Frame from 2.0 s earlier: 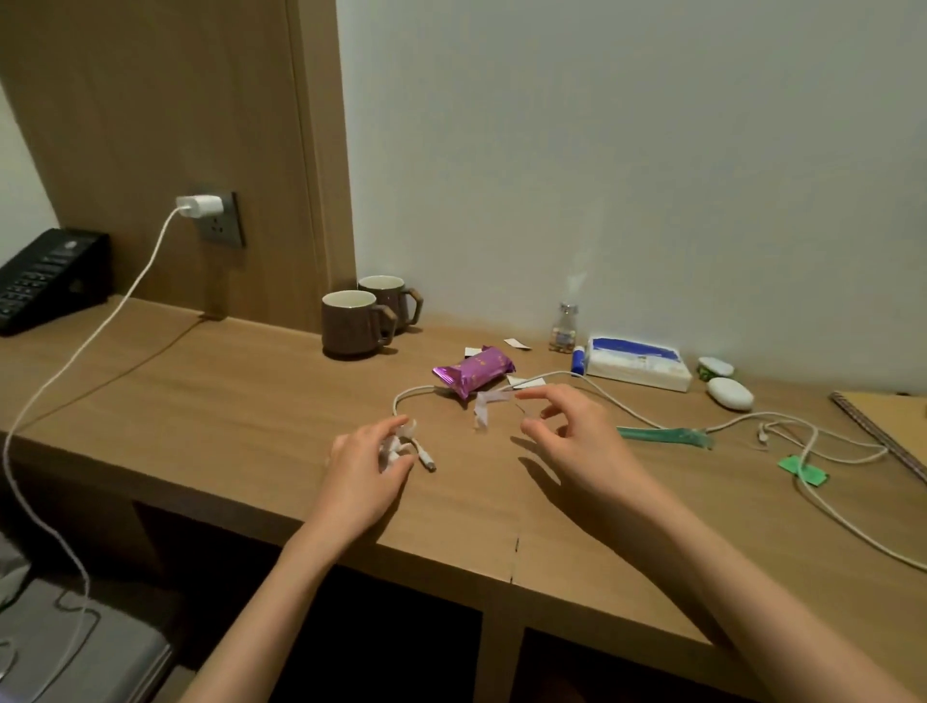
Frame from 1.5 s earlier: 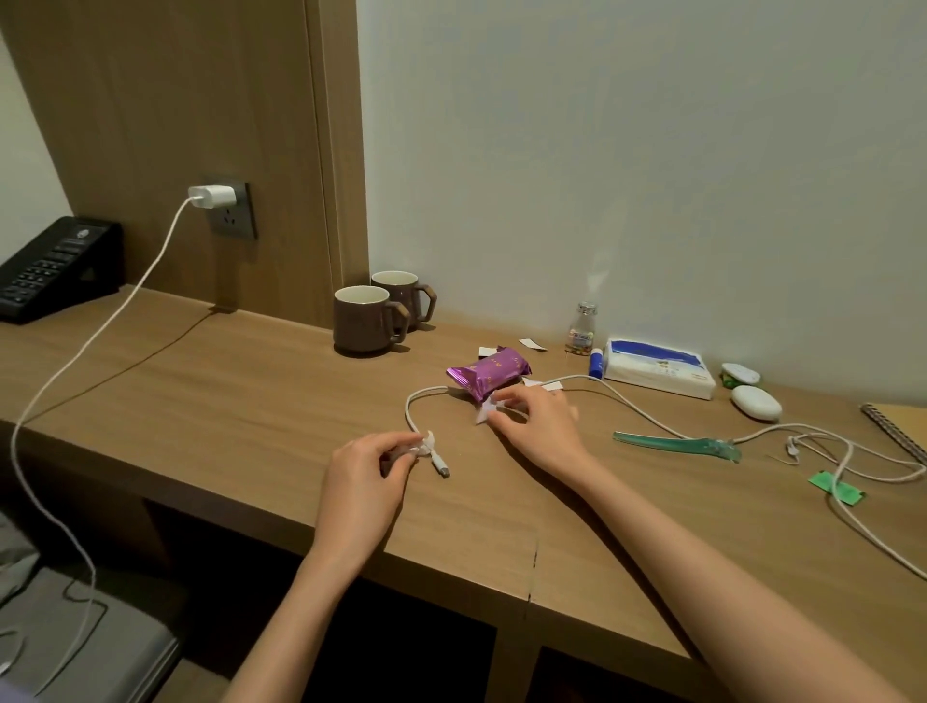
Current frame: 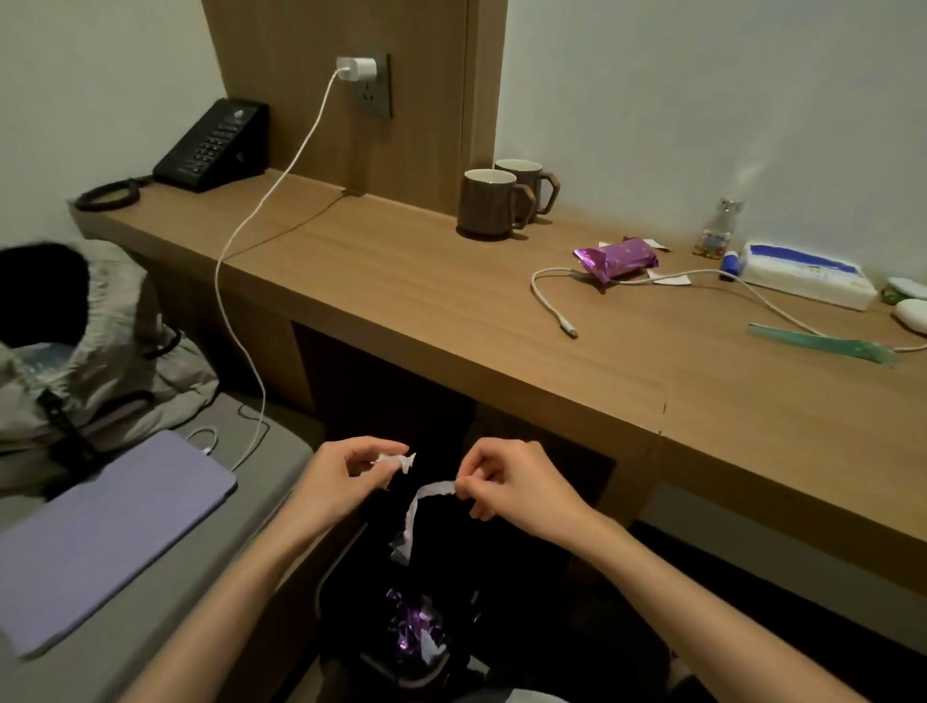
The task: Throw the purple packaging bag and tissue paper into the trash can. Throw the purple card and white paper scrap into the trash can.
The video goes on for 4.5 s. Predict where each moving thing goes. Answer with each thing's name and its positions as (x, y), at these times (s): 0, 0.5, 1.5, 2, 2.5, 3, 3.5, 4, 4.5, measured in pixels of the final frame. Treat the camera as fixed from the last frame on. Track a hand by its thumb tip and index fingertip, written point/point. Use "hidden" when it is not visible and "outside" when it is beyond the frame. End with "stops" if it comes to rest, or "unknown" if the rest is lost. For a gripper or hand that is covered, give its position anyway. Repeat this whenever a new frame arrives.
crumpled white tissue: (397, 462) (400, 533) hidden hidden hidden hidden hidden hidden hidden
translucent wrapper strip: (416, 504) (422, 553) hidden hidden hidden hidden hidden hidden hidden
shiny purple snack packet: (617, 259) (617, 259) (617, 259) (617, 259) (632, 253) (588, 234) (568, 239) stops
purple card with white back: (608, 246) (608, 246) (608, 246) (608, 246) (608, 246) (608, 246) (624, 249) (631, 238) (638, 227)
green comb in clear wrapper: (823, 344) (823, 344) (823, 344) (823, 344) (790, 340) (784, 327) (787, 327) (791, 323) (758, 306)
left hand: (398, 460)/(412, 448) (402, 534)/(405, 527) (538, 356)/(560, 332) (637, 274)/(628, 240) (639, 269)/(628, 233) (589, 244)/(573, 215) (649, 232)/(650, 208) (641, 250)/(639, 260) (656, 193)/(662, 179)
right hand: (460, 478)/(459, 483) (452, 535)/(444, 540) (636, 382)/(617, 347) (829, 330)/(819, 299) (788, 324)/(776, 312) (775, 311)/(767, 297) (768, 307)/(764, 300) (773, 298)/(772, 290) (743, 260)/(738, 248)

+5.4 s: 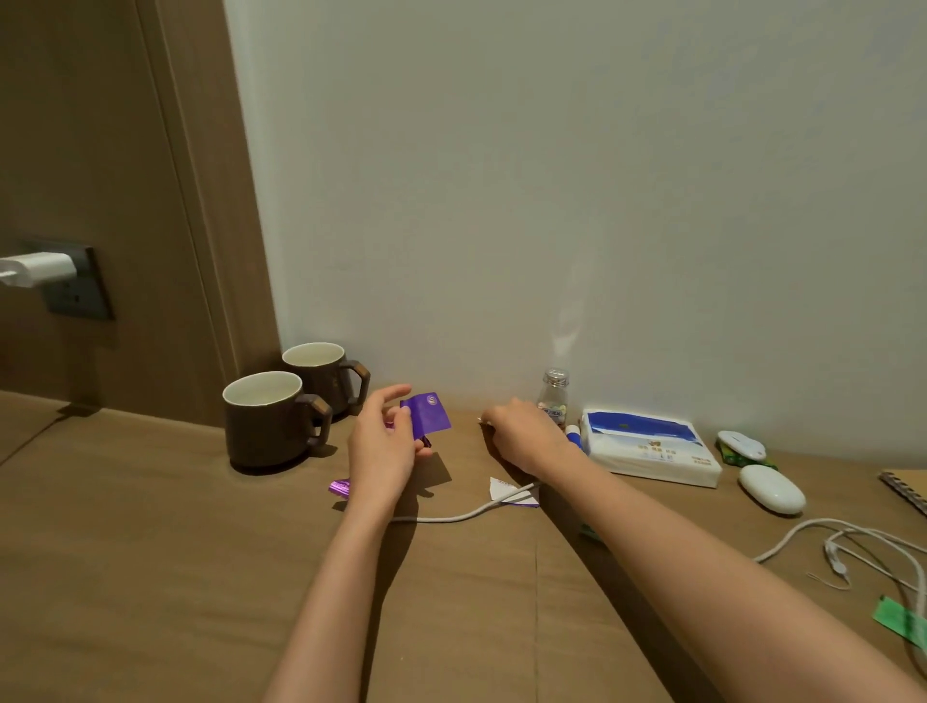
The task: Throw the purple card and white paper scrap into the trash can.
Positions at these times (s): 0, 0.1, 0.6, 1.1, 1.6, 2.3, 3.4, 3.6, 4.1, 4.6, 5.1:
purple card with white back: (424, 415) (424, 411) (343, 401) outside outside hidden hidden hidden hidden hidden hidden
small white paper scrap: (482, 420) (484, 421) (432, 423) outside outside hidden hidden hidden hidden hidden hidden
pointed white paper scrap: (513, 493) (513, 493) (513, 493) (513, 493) (513, 493) (513, 493) (513, 493) (513, 493) (520, 494) (519, 492) (523, 451)
small green sachet: (902, 622) (902, 622) (902, 622) (902, 622) (902, 622) (902, 622) (902, 622) (902, 622) (913, 616) outside outside
left hand: (403, 403)/(404, 380) (401, 401)/(405, 378) (306, 423)/(290, 368) outside outside outside (500, 536)/(497, 485) (486, 493)/(485, 461) (506, 479)/(492, 453) (512, 486)/(501, 457) (511, 440)/(505, 430)
right hand: (501, 427)/(492, 426) (497, 428)/(490, 428) (441, 423)/(432, 406) outside outside outside outside/(901, 617) outside (863, 606)/(873, 595) (898, 614)/(919, 589) outside

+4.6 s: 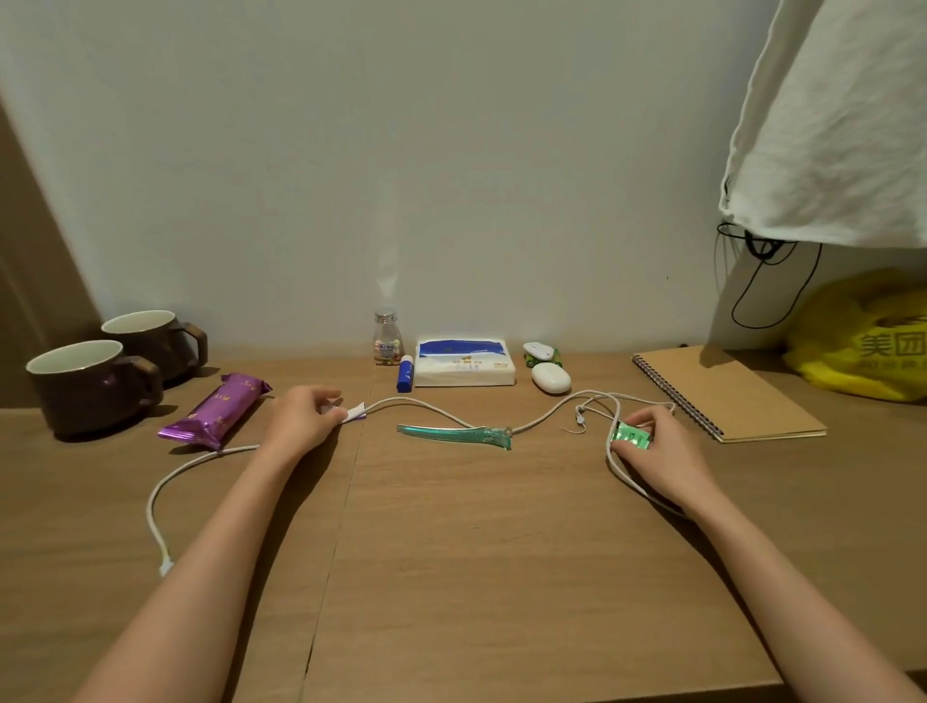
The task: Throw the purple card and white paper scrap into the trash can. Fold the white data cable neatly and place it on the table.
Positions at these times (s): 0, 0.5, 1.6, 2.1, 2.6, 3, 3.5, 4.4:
pointed white paper scrap: (352, 413) (331, 371) outside outside hidden hidden hidden hidden
small green sachet: (632, 436) (652, 400) outside outside hidden hidden hidden hidden
white data cable: (517, 431) (517, 431) (517, 431) (517, 431) (517, 431) (517, 431) (517, 431) (528, 365)
left hand: (346, 409)/(339, 389) (321, 364)/(322, 358) outside outside outside outside/(111, 648) (431, 454)/(445, 420) (514, 370)/(496, 303)
right hand: (611, 441)/(626, 423) (646, 400)/(646, 384) outside outside outside (255, 630)/(212, 605) (609, 454)/(611, 437) (608, 324)/(608, 326)

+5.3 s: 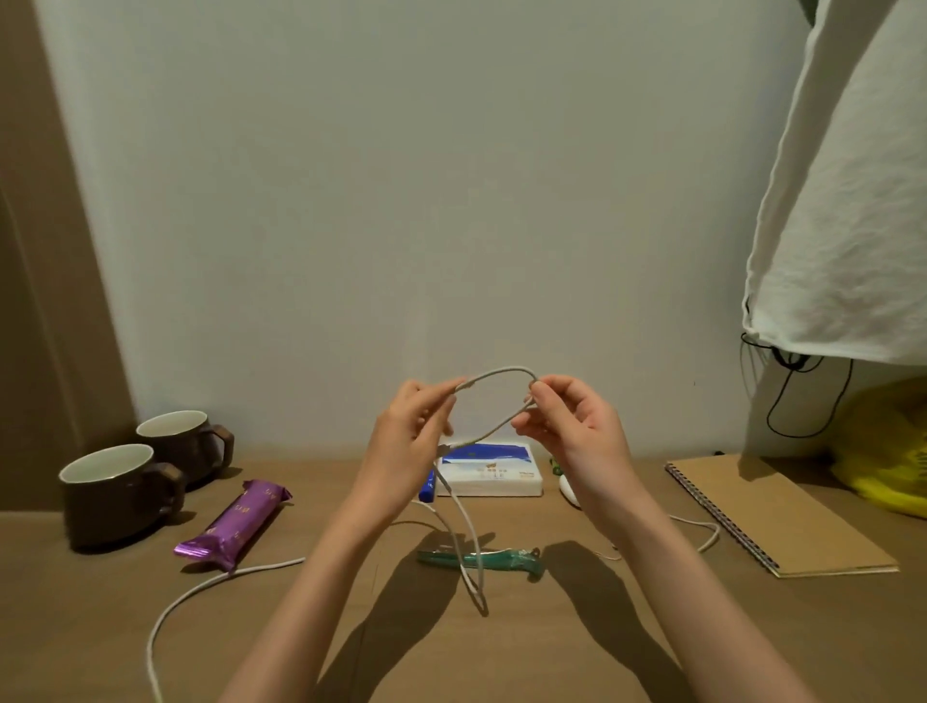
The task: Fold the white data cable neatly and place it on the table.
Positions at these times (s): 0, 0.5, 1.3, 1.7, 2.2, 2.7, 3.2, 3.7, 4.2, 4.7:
white data cable: (471, 536) (473, 540) (504, 518) (507, 499) (489, 507) (502, 508) (495, 499) (491, 512) (495, 519) (553, 425)
left hand: (449, 399)/(469, 370) (493, 478)/(516, 498) (517, 480)/(527, 473) (509, 507)/(524, 522) (474, 489)/(484, 487) (485, 494)/(483, 481) (485, 495)/(482, 442) (469, 504)/(484, 487) (466, 490)/(484, 460) (436, 456)/(444, 443)
right hand: (533, 387)/(523, 386) (544, 429)/(538, 432) (554, 430)/(539, 431) (592, 415)/(574, 410) (556, 434)/(531, 429) (515, 473)/(500, 487) (493, 491)/(474, 515) (493, 500)/(468, 538) (489, 536)/(465, 539) (559, 436)/(543, 435)

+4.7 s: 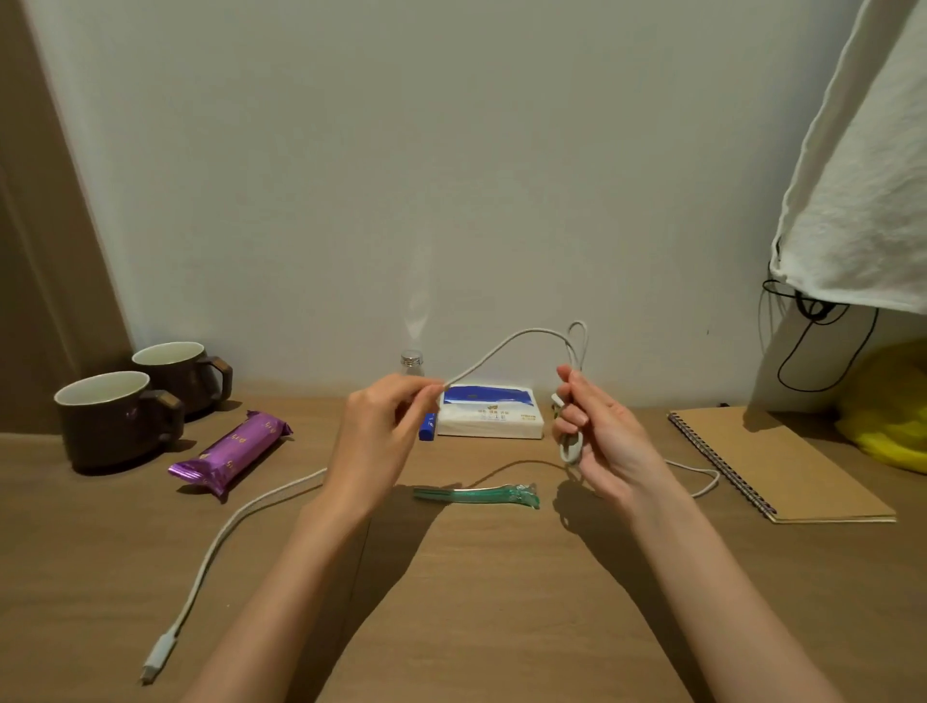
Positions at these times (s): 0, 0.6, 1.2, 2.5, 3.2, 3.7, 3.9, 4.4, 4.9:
white data cable: (558, 370) (529, 437) (581, 404) (496, 442) (492, 439) (497, 420) (554, 385) (537, 420) (553, 415)
left hand: (438, 390)/(446, 378) (497, 462)/(526, 451) (518, 458)/(524, 450) (462, 408)/(461, 403) (458, 406)/(444, 396) (433, 381)/(441, 356) (420, 375)/(427, 343) (504, 446)/(526, 424) (490, 416)/(505, 398)
right hand: (566, 374)/(549, 373) (511, 416)/(499, 433) (582, 374)/(567, 376) (483, 420)/(464, 436) (488, 421)/(471, 452) (495, 409)/(485, 442) (554, 372)/(538, 389) (528, 393)/(509, 412) (538, 392)/(536, 416)

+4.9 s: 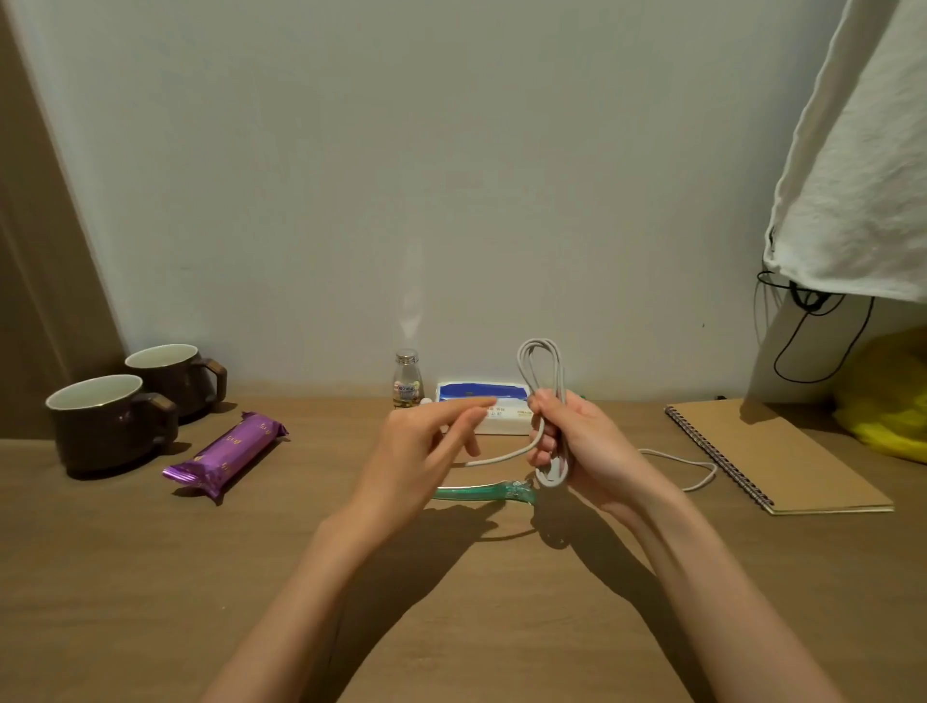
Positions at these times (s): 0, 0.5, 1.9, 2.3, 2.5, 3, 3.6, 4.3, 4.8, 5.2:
white data cable: (547, 410) (547, 410) (511, 444) (512, 448) (508, 452) (511, 496) (485, 456) (506, 472) (495, 446) (481, 437)
left hand: (483, 413)/(498, 394) (471, 444)/(477, 442) (478, 450)/(480, 434) (492, 456)/(486, 440) (490, 465)/(495, 384) (514, 513)/(504, 491) (487, 464)/(486, 453) (525, 472)/(521, 493) (498, 455)/(503, 473) (482, 445)/(488, 464)
right hand: (532, 388)/(530, 411) (535, 387)/(526, 405) (489, 436)/(482, 455) (490, 439)/(486, 456) (490, 453)/(497, 472) (503, 502)/(507, 523) (492, 432)/(504, 441) (511, 414)/(524, 429) (575, 384)/(558, 409) (613, 464)/(595, 453)

